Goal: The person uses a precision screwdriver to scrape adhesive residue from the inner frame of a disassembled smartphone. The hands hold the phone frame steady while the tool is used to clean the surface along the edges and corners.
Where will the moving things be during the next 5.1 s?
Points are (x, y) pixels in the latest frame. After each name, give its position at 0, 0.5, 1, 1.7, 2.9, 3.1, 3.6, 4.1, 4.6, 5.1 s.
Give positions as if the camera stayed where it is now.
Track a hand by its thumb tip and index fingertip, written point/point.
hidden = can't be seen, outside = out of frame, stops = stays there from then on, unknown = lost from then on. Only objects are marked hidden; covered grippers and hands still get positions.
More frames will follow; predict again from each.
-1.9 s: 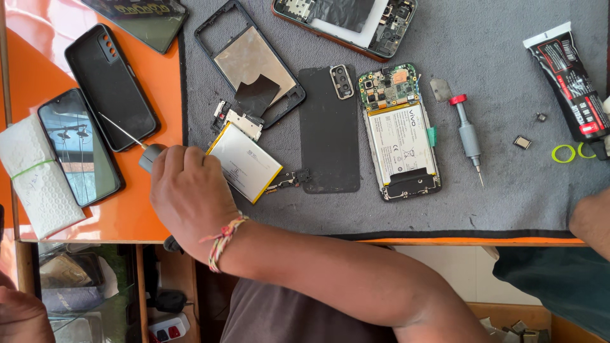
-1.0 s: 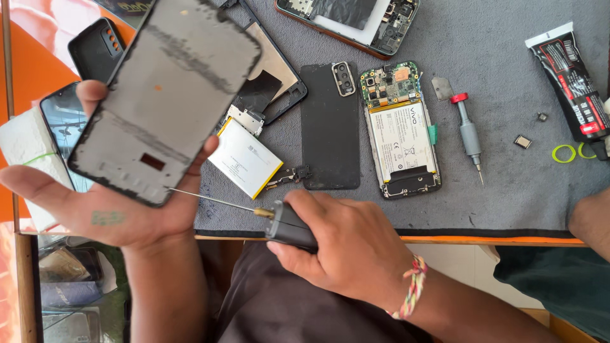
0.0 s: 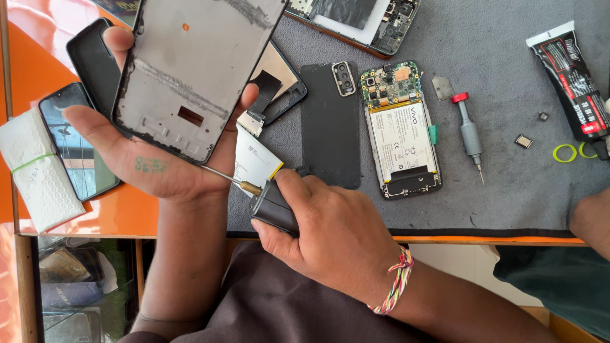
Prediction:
gray smartphone inner frame: (198, 52) (154, 60) (106, 45) (109, 51) (115, 56) (121, 58) (132, 58) (169, 57) (170, 50) (163, 53)
black electric screwdriver tool with long metal rod: (276, 207) (308, 221) (307, 199) (298, 206) (281, 212) (272, 202) (279, 185) (284, 174) (298, 202) (273, 184)
left hand: (51, 108)/(126, 53) (87, 111)/(119, 35) (69, 95)/(95, 8) outside/(103, 26) (17, 126)/(129, 32) (26, 129)/(133, 34) (52, 121)/(149, 44) (53, 93)/(191, 42) (79, 95)/(197, 35) (71, 94)/(187, 34)
right hand: (257, 226)/(286, 186) (280, 240)/(306, 187) (283, 216)/(313, 176) (277, 223)/(308, 189) (263, 229)/(295, 192) (256, 221)/(289, 183) (255, 204)/(291, 175) (272, 198)/(299, 154) (280, 217)/(311, 189) (258, 201)/(290, 169)

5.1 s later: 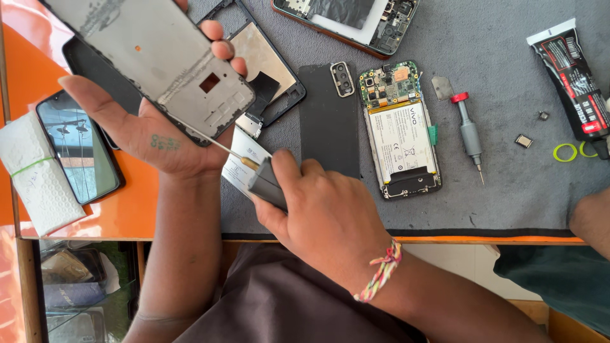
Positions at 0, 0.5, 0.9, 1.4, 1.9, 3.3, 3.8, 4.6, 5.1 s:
gray smartphone inner frame: (155, 52) (184, 61) (167, 49) (140, 53) (166, 34) (155, 70) (191, 72) (239, 89) (238, 80)
black electric screwdriver tool with long metal rod: (271, 184) (289, 178) (278, 175) (280, 197) (285, 200) (261, 210) (273, 179) (302, 172) (303, 199)
left hand: (63, 96)/(180, 33) (64, 92)/(215, 39) (65, 91)/(192, 29) (56, 104)/(169, 31) (101, 79)/(195, 14) (88, 101)/(184, 51) (118, 60)/(227, 43) (182, 46)/(273, 79) (184, 38)/(267, 71)
right hand: (256, 201)/(288, 169) (280, 198)/(307, 154) (270, 195)/(298, 163) (272, 210)/(299, 181) (264, 213)/(295, 185) (245, 217)/(277, 182) (260, 195)/(288, 145) (300, 191)/(318, 144) (301, 218)/(315, 170)

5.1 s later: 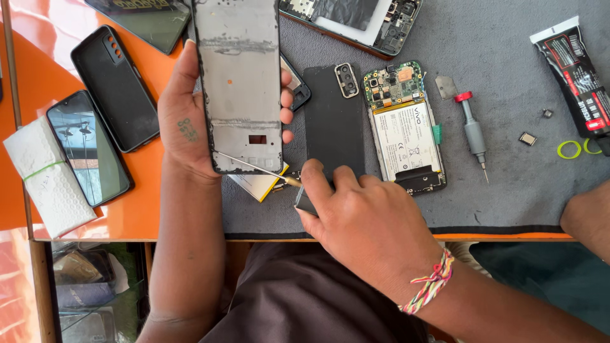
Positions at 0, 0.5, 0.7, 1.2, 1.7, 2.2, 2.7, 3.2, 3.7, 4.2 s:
gray smartphone inner frame: (240, 81) (242, 79) (232, 72) (186, 65) (185, 68) (213, 72) (221, 88) (226, 93) (230, 104) (234, 107)
black electric screwdriver tool with long metal rod: (307, 199) (309, 194) (310, 195) (286, 195) (254, 180) (261, 163) (282, 189) (277, 192) (267, 203) (276, 183)
left hand: (184, 40)/(269, 72) (185, 38)/(275, 70) (168, 37)/(266, 60) (96, 72)/(213, 44) (114, 85)/(217, 50) (138, 78)/(253, 59) (129, 76)/(215, 36) (120, 77)/(205, 56) (123, 96)/(177, 62) (137, 90)/(194, 71)
right hand: (305, 219)/(318, 170) (308, 213)/(318, 163) (309, 215)/(318, 164) (273, 207)/(299, 165) (244, 192)/(272, 148) (245, 179)/(280, 123) (273, 205)/(300, 156) (270, 205)/(299, 167) (260, 212)/(286, 178) (272, 201)/(296, 156)

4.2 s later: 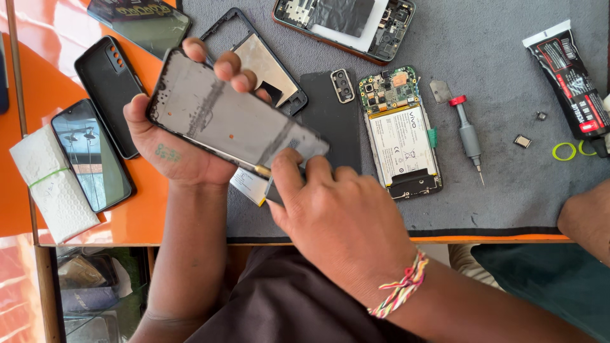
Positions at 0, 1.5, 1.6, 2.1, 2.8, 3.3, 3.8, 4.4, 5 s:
gray smartphone inner frame: (234, 116) (222, 114) (221, 113) (220, 113) (225, 119) (229, 115) (215, 95) (212, 77) (194, 53)
black electric screwdriver tool with long metal rod: (275, 190) (284, 207) (283, 205) (276, 205) (266, 208) (245, 206) (296, 164) (314, 86) (280, 170)
left hand: (141, 102)/(195, 82) (90, 105)/(169, 86) (89, 105)/(169, 86) (85, 106)/(166, 85) (88, 109)/(171, 94) (120, 100)/(178, 86) (116, 89)/(147, 56) (92, 90)/(163, 32) (82, 94)/(126, 49)
right hand: (272, 207)/(295, 164) (283, 222)/(305, 181) (281, 222)/(304, 178) (274, 221)/(297, 180) (263, 217)/(286, 180) (240, 221)/(265, 179) (258, 181)/(293, 144) (275, 92)/(312, 60) (260, 183)/(285, 142)

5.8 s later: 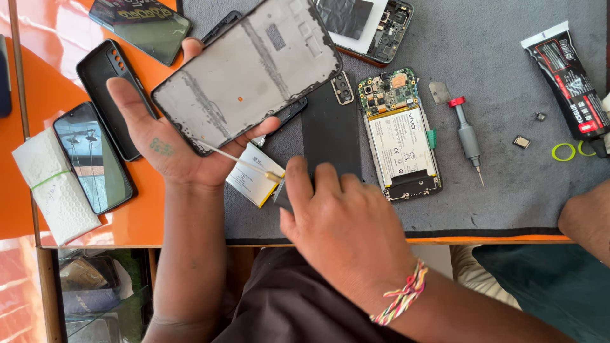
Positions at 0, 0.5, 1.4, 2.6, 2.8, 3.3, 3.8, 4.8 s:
gray smartphone inner frame: (246, 76) (240, 76) (272, 133) (199, 62) (203, 65) (211, 66) (211, 66) (272, 138)
black electric screwdriver tool with long metal rod: (283, 194) (286, 203) (286, 176) (261, 229) (261, 225) (259, 219) (271, 212) (297, 188)
left hand: (99, 85)/(184, 43) (95, 90)/(181, 49) (137, 63)/(240, 97) (78, 115)/(136, 73) (81, 120)/(134, 76) (84, 113)/(145, 73) (80, 115)/(150, 72) (124, 69)/(239, 105)
right hand: (287, 214)/(301, 166) (299, 208)/(308, 174) (306, 174)/(317, 155) (259, 242)/(279, 194) (257, 239)/(277, 192) (253, 236)/(275, 188) (266, 224)/(289, 182) (332, 191)/(327, 166)

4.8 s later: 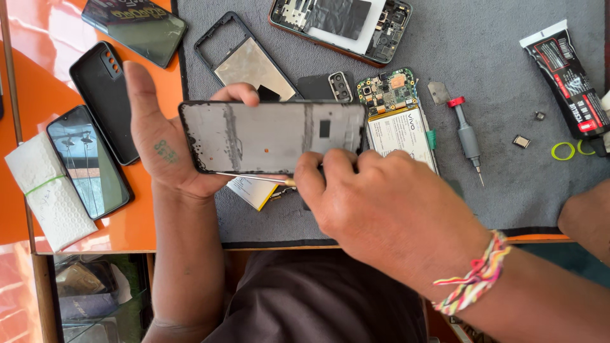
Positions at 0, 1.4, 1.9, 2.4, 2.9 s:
gray smartphone inner frame: (273, 138) (279, 139) (281, 145) (267, 143) (278, 162)
black electric screwdriver tool with long metal rod: (299, 188) (305, 200) (303, 203) (384, 225) (378, 231)
left hand: (123, 69)/(240, 105) (131, 67)/(249, 108) (130, 71)/(253, 110) (116, 69)/(239, 110) (140, 66)/(261, 134)
right hand: (334, 191)/(329, 165) (329, 200)/(329, 176) (323, 202)/(328, 182) (388, 254)/(393, 192) (384, 260)/(385, 201)

